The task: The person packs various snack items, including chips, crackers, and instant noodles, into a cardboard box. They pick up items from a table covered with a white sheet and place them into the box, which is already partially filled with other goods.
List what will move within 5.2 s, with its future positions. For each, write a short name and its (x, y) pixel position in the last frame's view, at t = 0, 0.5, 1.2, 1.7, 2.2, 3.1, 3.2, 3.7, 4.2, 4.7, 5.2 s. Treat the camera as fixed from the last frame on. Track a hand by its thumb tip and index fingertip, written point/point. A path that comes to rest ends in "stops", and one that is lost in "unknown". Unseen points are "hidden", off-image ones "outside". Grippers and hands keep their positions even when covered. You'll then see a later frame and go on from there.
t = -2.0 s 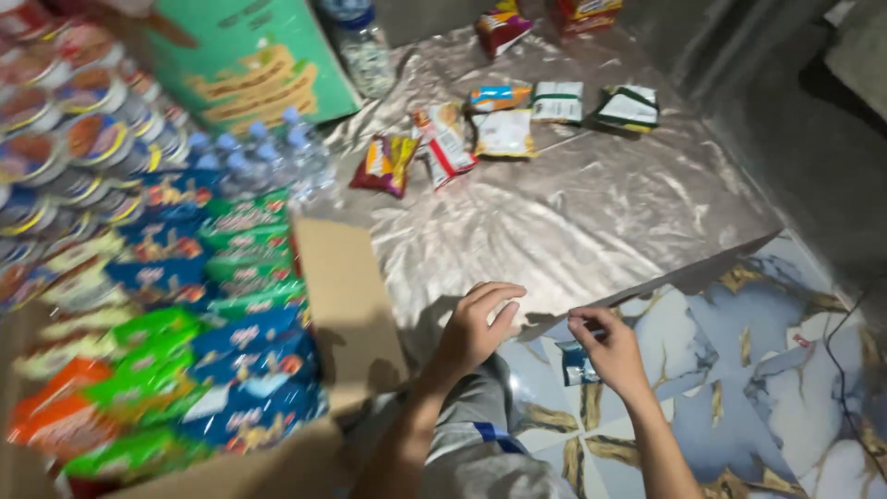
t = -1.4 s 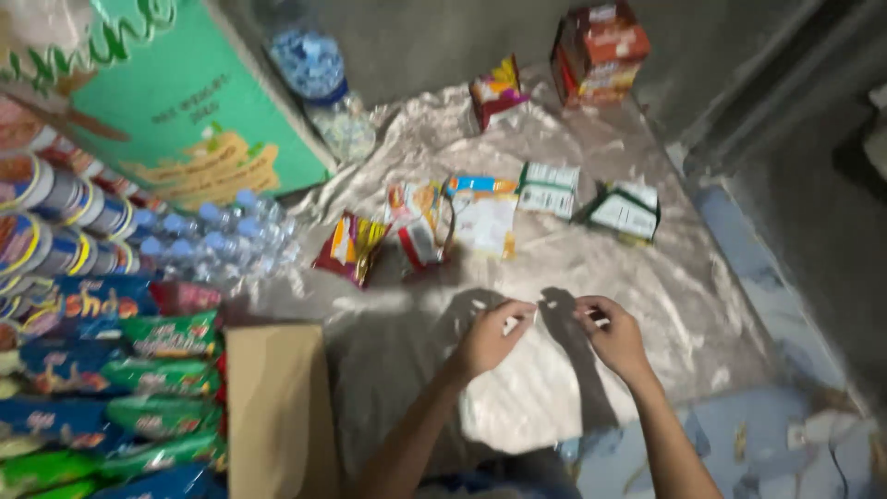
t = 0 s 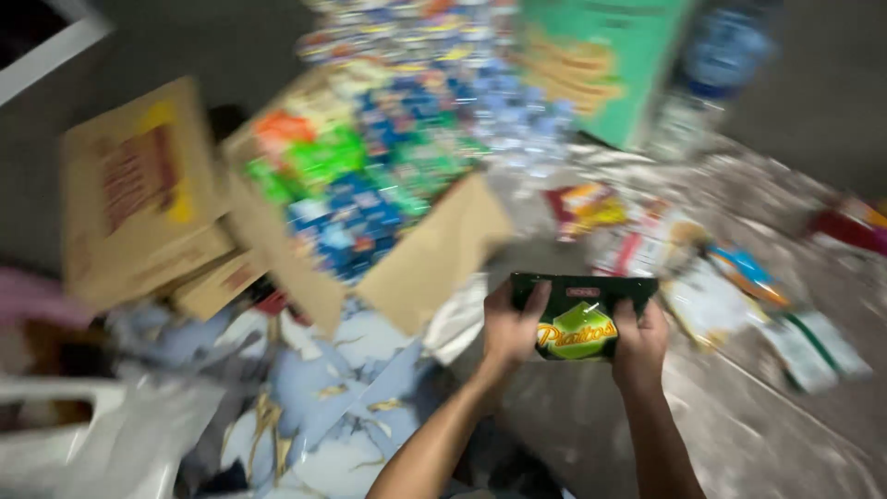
dark green Piattos chip bag: (578, 319) (242, 334) (208, 162) (275, 154) (258, 138) (274, 149) stops
blue Oishi Fishda snack bag: (536, 497) (536, 497) (536, 497) (536, 497) (536, 497) (536, 497) (536, 497) (536, 497) (536, 497) outside outside
left hand: (543, 286)/(539, 285) (166, 316)/(176, 315) (174, 139)/(181, 136) (261, 122)/(270, 138) (248, 112)/(254, 103) (333, 415)/(338, 413) (347, 431)/(349, 430) (442, 457)/(442, 457) (494, 485)/(506, 472) outside/(542, 468) outside
right hand: (622, 301)/(611, 293) (279, 307)/(283, 297) (212, 163)/(227, 152) (263, 140)/(276, 126) (240, 126)/(249, 112) outside outside outside outside outside outside

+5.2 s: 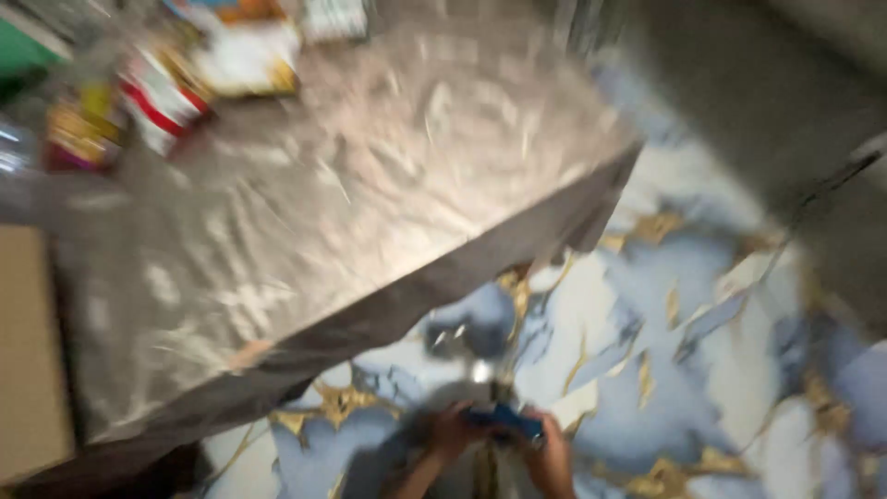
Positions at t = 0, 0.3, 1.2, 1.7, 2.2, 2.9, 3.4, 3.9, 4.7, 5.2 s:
blue Oishi Fishda snack bag: (499, 423) (435, 484) outside outside outside outside outside stops
left hand: (489, 427)/(482, 404) (428, 442)/(416, 427) outside outside outside outside outside outside (252, 179)/(254, 147) (259, 122)/(257, 83)
right hand: (516, 426)/(526, 411) (466, 445)/(473, 443) outside outside outside outside outside (47, 492)/(62, 446) (341, 227)/(344, 212) (312, 159)/(293, 139)

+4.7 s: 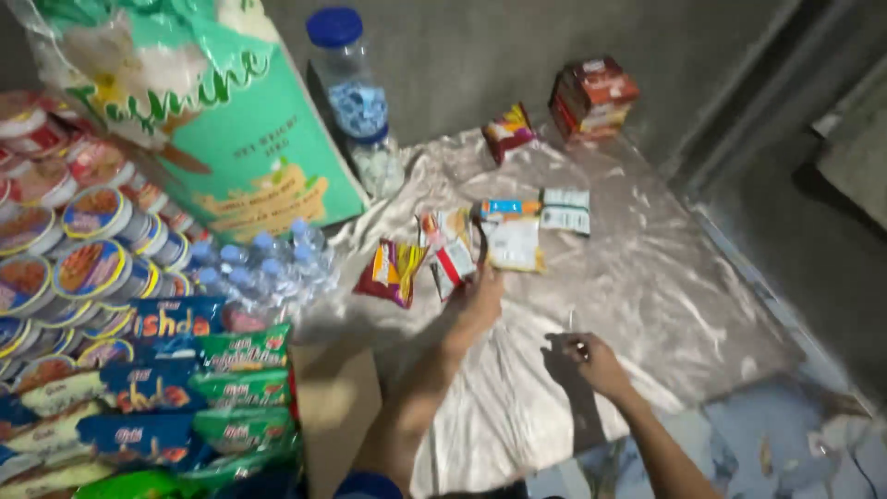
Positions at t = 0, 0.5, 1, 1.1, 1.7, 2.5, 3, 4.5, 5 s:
yellow and white snack bag: (513, 243) (513, 243) (521, 233) (519, 235) (515, 250) outside outside outside outside
left hand: (492, 289)/(499, 267) (501, 250)/(509, 226) (501, 240)/(509, 218) (499, 244)/(506, 222) (492, 277)/(487, 240) outside outside outside outside
right hand: (570, 341)/(569, 330) (547, 286)/(535, 270) (547, 269)/(534, 236) (545, 269)/(539, 258) (531, 283)/(525, 274) outside outside outside (186, 451)/(176, 423)

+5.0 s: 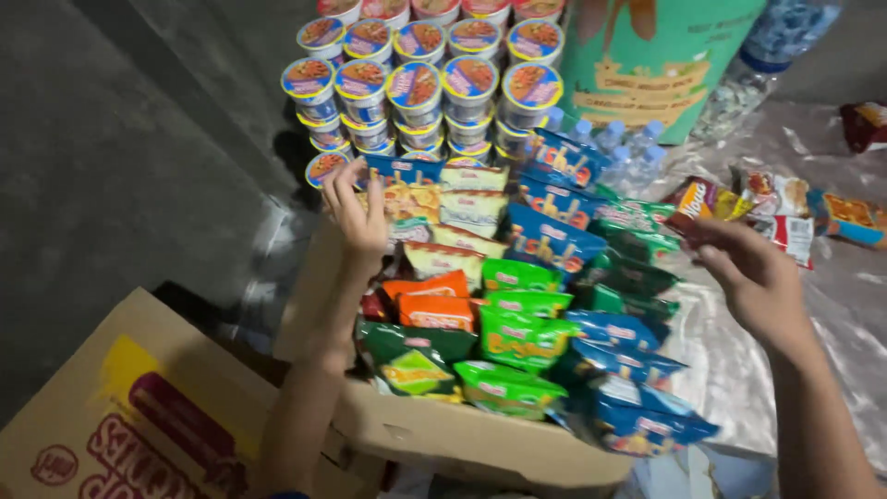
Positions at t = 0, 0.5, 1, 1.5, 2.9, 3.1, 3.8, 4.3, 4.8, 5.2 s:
red and white Chippy bag: (787, 238) (787, 238) (787, 238) (785, 240) (839, 304) (802, 326) (581, 358) (430, 219) (418, 211) (421, 222)
left hand: (376, 184)/(359, 164) (882, 326)/(874, 309) (846, 356)/(835, 342) (829, 272)/(836, 224) outside/(866, 291) outside/(847, 336) (554, 388)/(535, 364) (385, 212)/(383, 208) (381, 197)/(381, 193) (395, 211)/(390, 198)
right hand: (699, 253)/(692, 225) outside/(871, 378) outside (847, 346)/(831, 340) outside/(884, 269) (865, 278)/(848, 291) (626, 343)/(598, 321) (458, 209)/(449, 197) (426, 200)/(426, 183) (430, 209)/(425, 194)

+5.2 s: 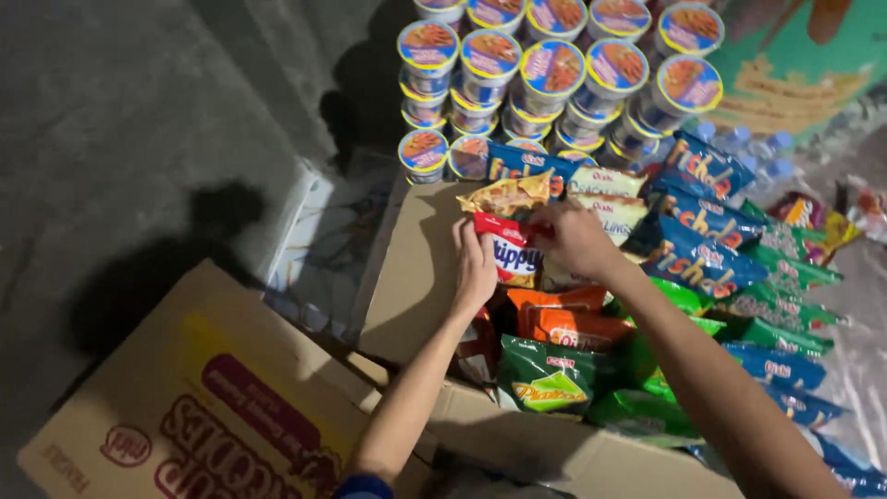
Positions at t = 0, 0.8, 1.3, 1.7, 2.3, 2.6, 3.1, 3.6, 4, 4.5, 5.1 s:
red and white Chippy bag: (511, 251) (494, 266) stops
left hand: (488, 236)/(480, 219) (436, 234)/(432, 228) (753, 335)/(724, 301) outside outside outside outside outside outside outside outside/(573, 495)
right hand: (538, 244)/(533, 225) (741, 345)/(742, 305) outside outside outside outside outside outside outside outside (740, 489)/(731, 487)

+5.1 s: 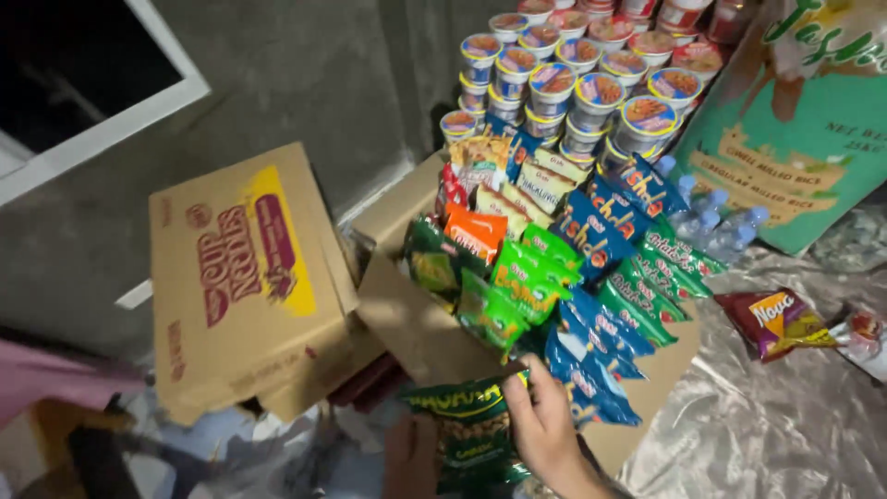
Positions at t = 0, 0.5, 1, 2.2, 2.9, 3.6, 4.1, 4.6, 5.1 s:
green and white Nagaraya cracker nut bag: (468, 432) (445, 350) (434, 203) (455, 218) (431, 204) (431, 204) hidden hidden hidden
left hand: (423, 421)/(425, 421) (415, 341)/(423, 334) (413, 182)/(419, 178) (457, 220)/(435, 194) (479, 211)/(477, 180) outside outside outside/(875, 432) outside/(867, 377)
right hand: (510, 376)/(510, 383) (494, 310)/(494, 313) (472, 209)/(480, 194) (481, 228)/(482, 207) (513, 305)/(528, 277) outside outside outside outside

